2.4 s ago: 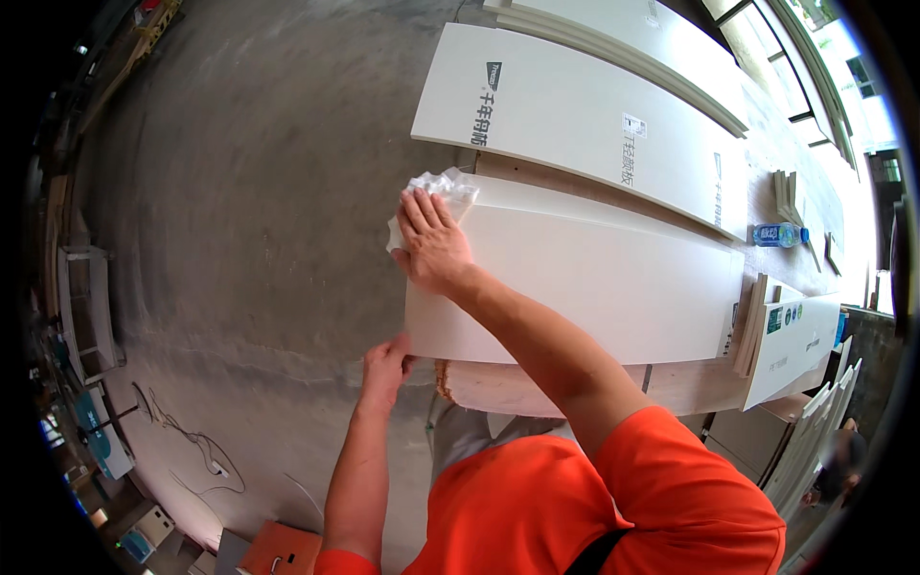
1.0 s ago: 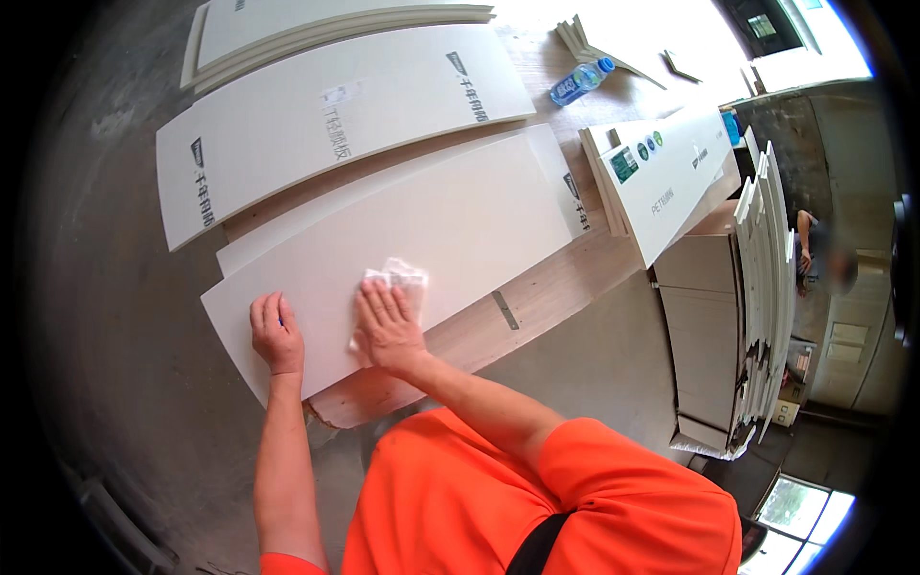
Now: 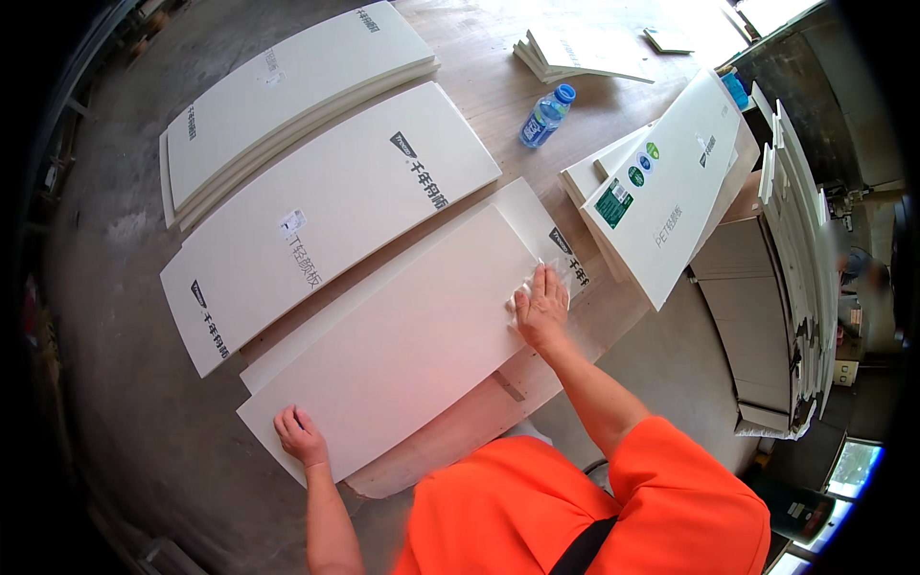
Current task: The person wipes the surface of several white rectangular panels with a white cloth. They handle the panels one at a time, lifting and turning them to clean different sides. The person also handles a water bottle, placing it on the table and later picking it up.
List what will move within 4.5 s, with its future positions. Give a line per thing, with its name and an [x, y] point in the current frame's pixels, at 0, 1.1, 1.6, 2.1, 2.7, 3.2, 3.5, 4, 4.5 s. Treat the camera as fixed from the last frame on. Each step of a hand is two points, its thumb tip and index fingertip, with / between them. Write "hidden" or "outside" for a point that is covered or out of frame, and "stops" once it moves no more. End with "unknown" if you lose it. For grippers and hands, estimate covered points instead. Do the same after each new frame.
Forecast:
white cloth: [540, 292] [501, 189] [466, 234] [254, 384] [414, 345] [579, 291] [528, 282] [502, 273] [516, 307]
plain white rectangular panel: [398, 342] [322, 218] [314, 224] stops
white rectangular panel with cut-off logos and sticker: [538, 230] [538, 230] [538, 230] [425, 323] [420, 328] [413, 318] [373, 361] [368, 370] [357, 374]
left hand: [298, 411]/[290, 406] [198, 352]/[205, 371] [305, 444]/[308, 455] [306, 437]/[312, 441] [355, 456]/[310, 437] [324, 452]/[318, 450] [294, 480]/[302, 488] [297, 488]/[302, 495] [285, 506]/[291, 511]
right hand: [517, 294]/[541, 267] [501, 146]/[512, 155] [454, 256]/[475, 221] [269, 421]/[250, 392] [431, 373]/[422, 356] [585, 281]/[587, 276] [529, 308]/[530, 295] [499, 298]/[504, 272] [513, 269]/[521, 290]

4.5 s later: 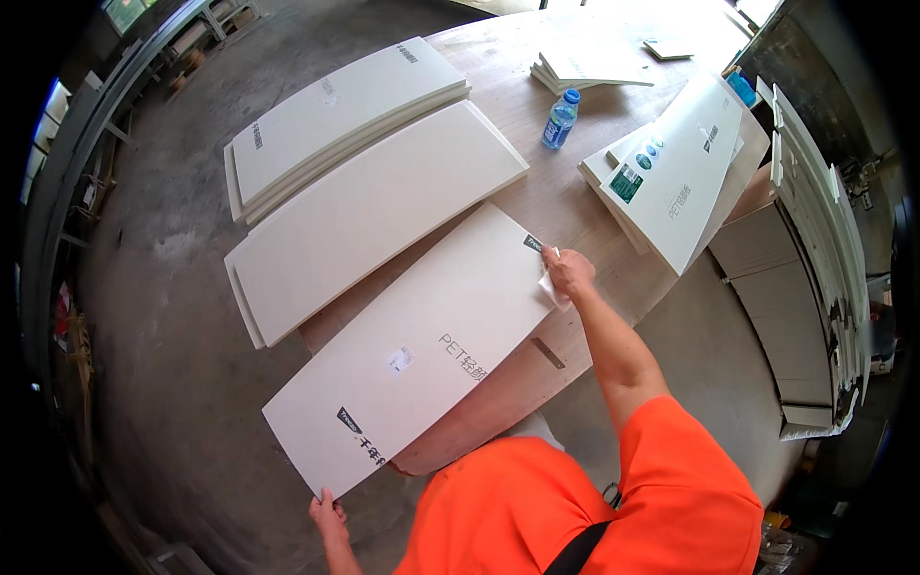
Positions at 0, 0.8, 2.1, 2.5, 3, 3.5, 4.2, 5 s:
white cloth: [553, 285] [523, 164] [551, 225] [583, 304] [591, 314] [592, 321] [732, 253] [737, 207]
white rectangular panel with cut-off logos and sticker: [410, 345] [372, 221] [389, 261] [428, 346] [435, 339] [477, 326] stops
left hand: [322, 489]/[328, 495] [265, 353]/[273, 361] [272, 382]/[286, 376] [321, 473]/[338, 467] [366, 450]/[366, 448] [585, 315]/[581, 328] [728, 269]/[724, 272] [866, 262]/[860, 257]
right hand: [548, 248]/[557, 270] [520, 155]/[528, 165] [539, 195]/[537, 214] [571, 276]/[572, 282] [622, 309]/[610, 316] [675, 351]/[665, 356] [734, 246]/[717, 233] [735, 200]/[728, 199]

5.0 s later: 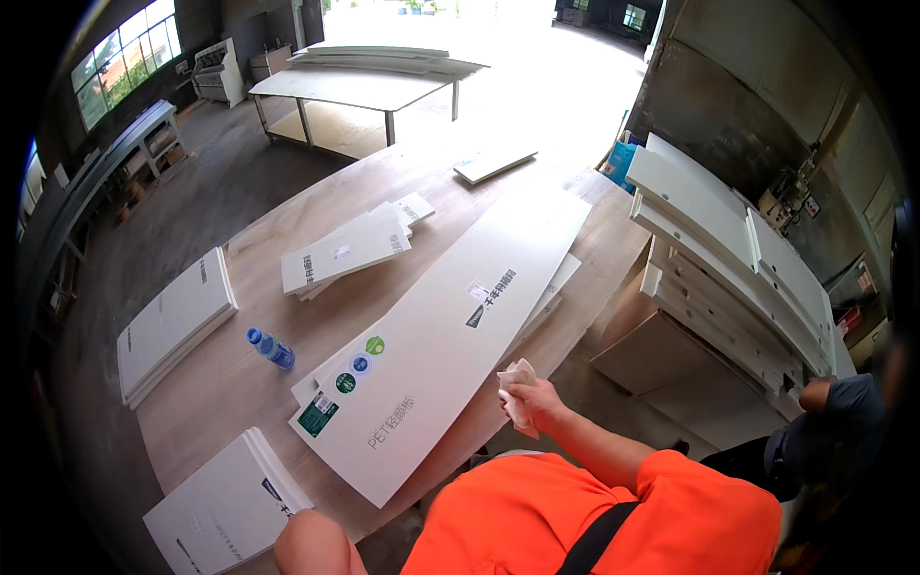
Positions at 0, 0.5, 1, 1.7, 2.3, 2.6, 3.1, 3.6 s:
white cloth: [517, 394] [519, 406] [425, 419] [418, 364] [378, 395] [378, 389] stops
right hand: [509, 388]/[504, 384] [510, 404]/[506, 398] [430, 426]/[425, 417] [418, 368]/[411, 364] [378, 398]/[370, 391] [378, 393]/[369, 386] stops

